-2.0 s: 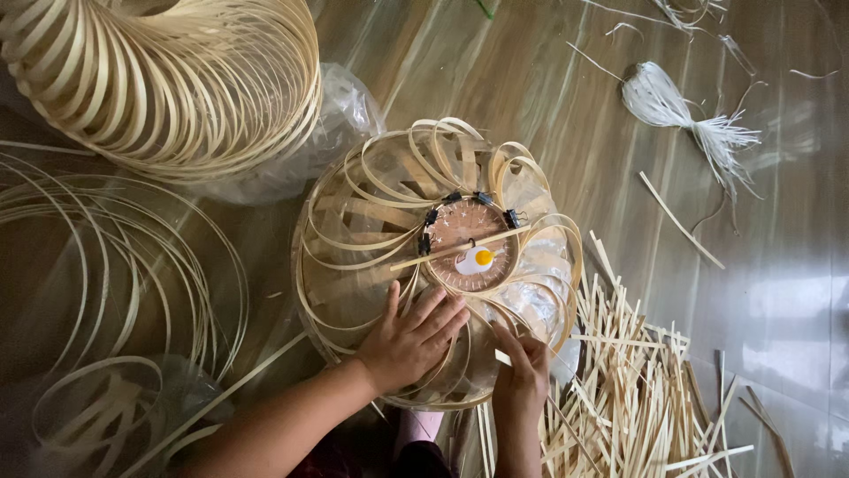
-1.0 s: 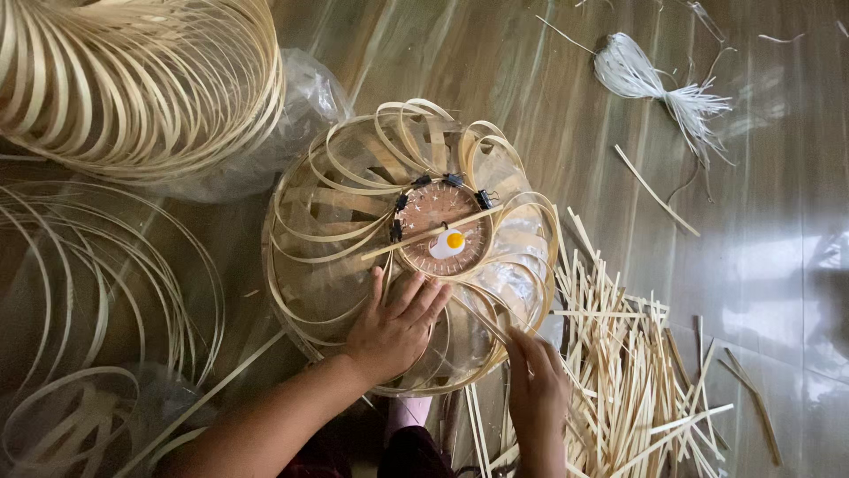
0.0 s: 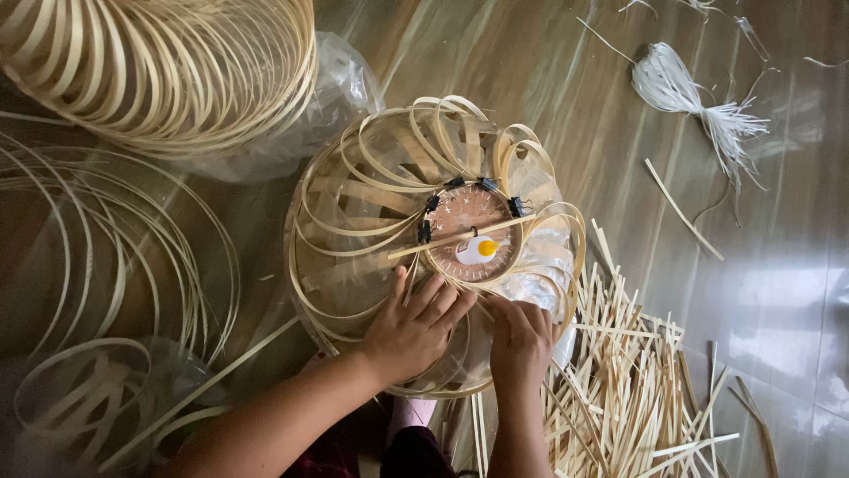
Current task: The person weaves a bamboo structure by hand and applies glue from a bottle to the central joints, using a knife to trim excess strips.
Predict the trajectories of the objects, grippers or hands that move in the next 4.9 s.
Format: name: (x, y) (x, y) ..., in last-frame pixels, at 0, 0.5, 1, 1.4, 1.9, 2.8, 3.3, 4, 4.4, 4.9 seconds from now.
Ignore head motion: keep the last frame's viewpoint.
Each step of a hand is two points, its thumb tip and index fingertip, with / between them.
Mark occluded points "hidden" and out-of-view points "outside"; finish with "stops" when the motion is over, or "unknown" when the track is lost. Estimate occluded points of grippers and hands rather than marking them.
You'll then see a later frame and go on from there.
white glue bottle with yellow nozzle: (478, 251) (478, 251) (527, 320) (502, 334) (497, 327) (513, 328) (519, 327) (485, 217) (474, 210) (474, 210)
black binder clip: (516, 207) (516, 207) (516, 207) (516, 207) (516, 207) (516, 207) (516, 207) (516, 207) (516, 207) (541, 205)
right hand: (501, 308)/(495, 301) (485, 291)/(513, 273) (510, 324)/(533, 300) (491, 341)/(515, 319) (483, 331)/(508, 314) (504, 329)/(526, 315) (515, 332)/(528, 319) (465, 216)/(491, 201) (518, 225)/(547, 201) (550, 198)/(554, 193)

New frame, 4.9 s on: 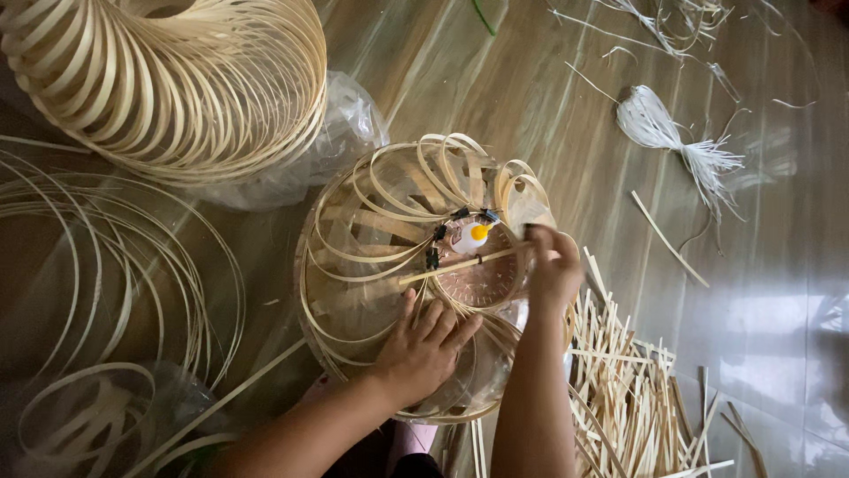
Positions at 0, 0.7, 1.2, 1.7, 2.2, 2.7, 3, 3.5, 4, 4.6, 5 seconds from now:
round woven bamboo lampshade on its mould: (435, 279) (436, 278) (434, 277) (440, 280) (459, 283) (467, 289) (458, 279) (460, 278) (461, 278) (476, 293) (480, 289)
black binder clip: (532, 234) (459, 299) (460, 302) (460, 302) (460, 302) (466, 305) (461, 301) (464, 298) (494, 308) stops
knife with wooden handle: hidden hidden hidden hidden (462, 459) (462, 459) (462, 459) (462, 459) (462, 459) (451, 461) (445, 462)
left hand: (455, 353)/(476, 314) (451, 357)/(472, 315) (451, 355)/(474, 312) (454, 350)/(470, 321) (450, 351)/(480, 322) (454, 358)/(465, 330) (450, 357)/(470, 317) (450, 356)/(469, 316) (452, 346)/(478, 314) (435, 356)/(474, 326) (435, 381)/(466, 345)
right hand: (540, 228)/(543, 223) (462, 303)/(467, 291) (483, 329)/(495, 305) (490, 374)/(493, 365) (511, 429)/(527, 416) (471, 311)/(478, 297) (473, 303)/(473, 291) (469, 302)/(470, 286) (529, 455)/(525, 443) (444, 440)/(447, 415) outside

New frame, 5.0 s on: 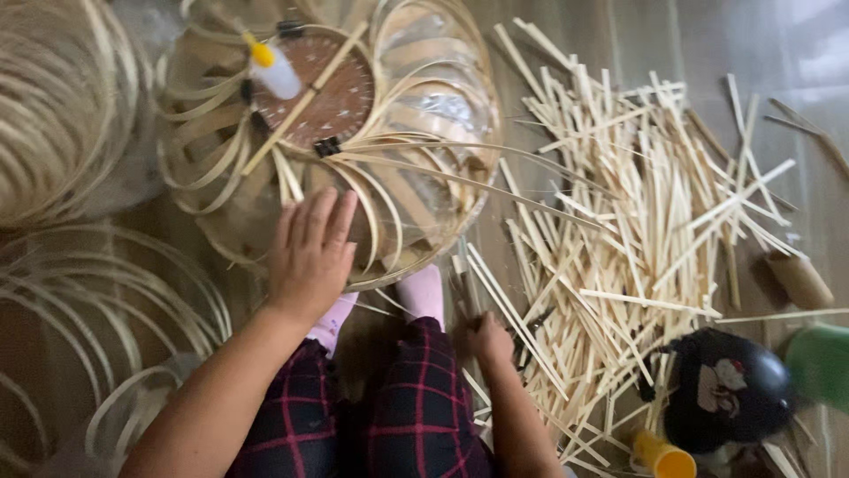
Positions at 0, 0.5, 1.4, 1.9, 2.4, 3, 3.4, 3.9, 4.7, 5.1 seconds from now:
round woven bamboo lampshade on its mould: (329, 126) (326, 130) (318, 111) (312, 110) (264, 126) (258, 120) (305, 113) (311, 112) (300, 112) (313, 112)
knife with wooden handle: (468, 303) (498, 333) (414, 313) (385, 311) (349, 312) (268, 298) (274, 294) (275, 292) (351, 303) (459, 290)
left hand: (356, 244)/(350, 192) (343, 242)/(350, 194) (367, 202)/(365, 155) (368, 201)/(367, 155) (374, 353)/(399, 300) (336, 257)/(350, 246) (335, 249)/(345, 239) (336, 255)/(353, 246) (395, 285)/(415, 270) (359, 284)/(337, 216)
right hand: (469, 323)/(483, 319) (468, 330)/(470, 317) (387, 301)/(393, 283) (368, 296)/(376, 280) (367, 284)/(356, 267) (465, 237)/(467, 234) (403, 255)/(407, 253) (388, 255)/(389, 255) (370, 298)/(369, 284) (451, 273)/(449, 272)

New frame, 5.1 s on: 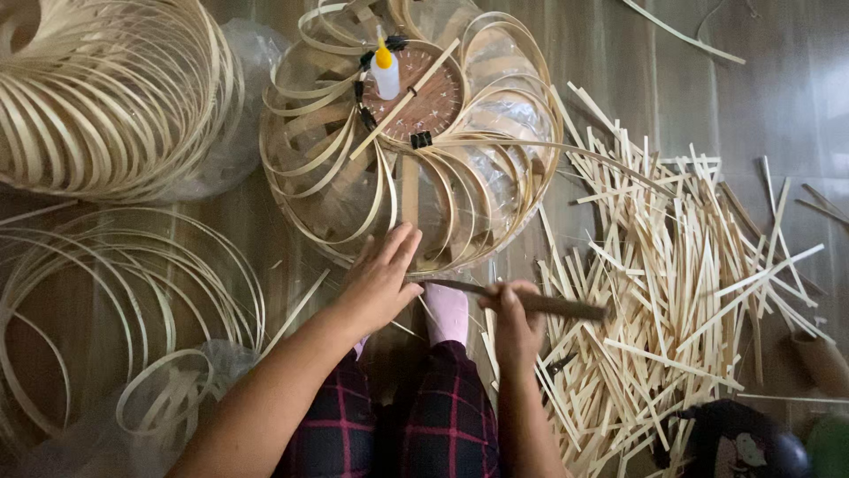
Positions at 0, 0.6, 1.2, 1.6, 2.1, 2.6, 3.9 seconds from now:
knife with wooden handle: (524, 301) (512, 299) (469, 267) hidden hidden hidden (457, 279)
left hand: (421, 289)/(414, 225) (411, 290)/(410, 229) (457, 304)/(469, 240) (463, 269)/(475, 267) (459, 271)/(473, 270) (440, 243)/(454, 241) (487, 300)/(495, 262)
right hand: (508, 292)/(505, 291) (481, 292)/(486, 281) (445, 271)/(448, 253) (510, 235)/(526, 207) (605, 226)/(602, 221) (474, 259)/(477, 256) (451, 287)/(459, 265)

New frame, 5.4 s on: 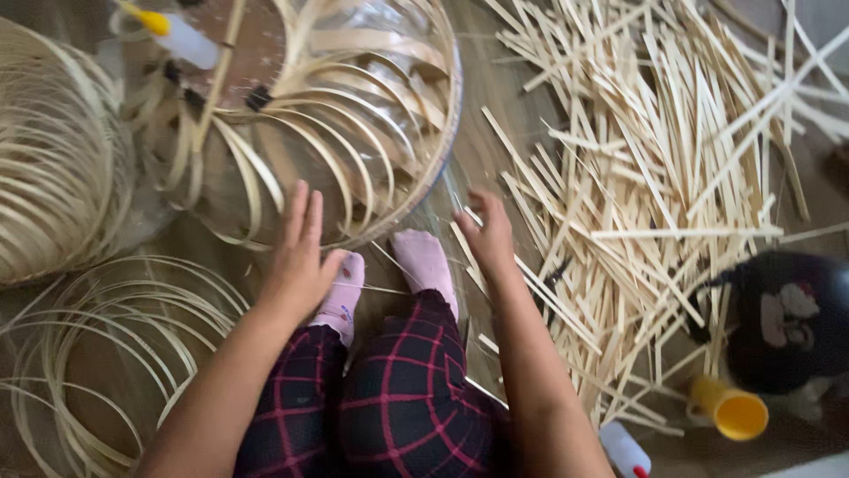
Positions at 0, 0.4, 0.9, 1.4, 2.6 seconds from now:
round woven bamboo lampshade on its mould: (285, 86) (290, 85) (289, 88) (286, 96) (251, 133)
left hand: (343, 252)/(313, 188) (341, 253)/(316, 186) (275, 242)/(263, 186) (246, 285)/(213, 263) (275, 291)/(242, 256)
right hand: (455, 214)/(472, 192) (440, 100)/(438, 85) (417, 187)/(411, 168) (390, 234)/(387, 199) (375, 220)/(371, 190)

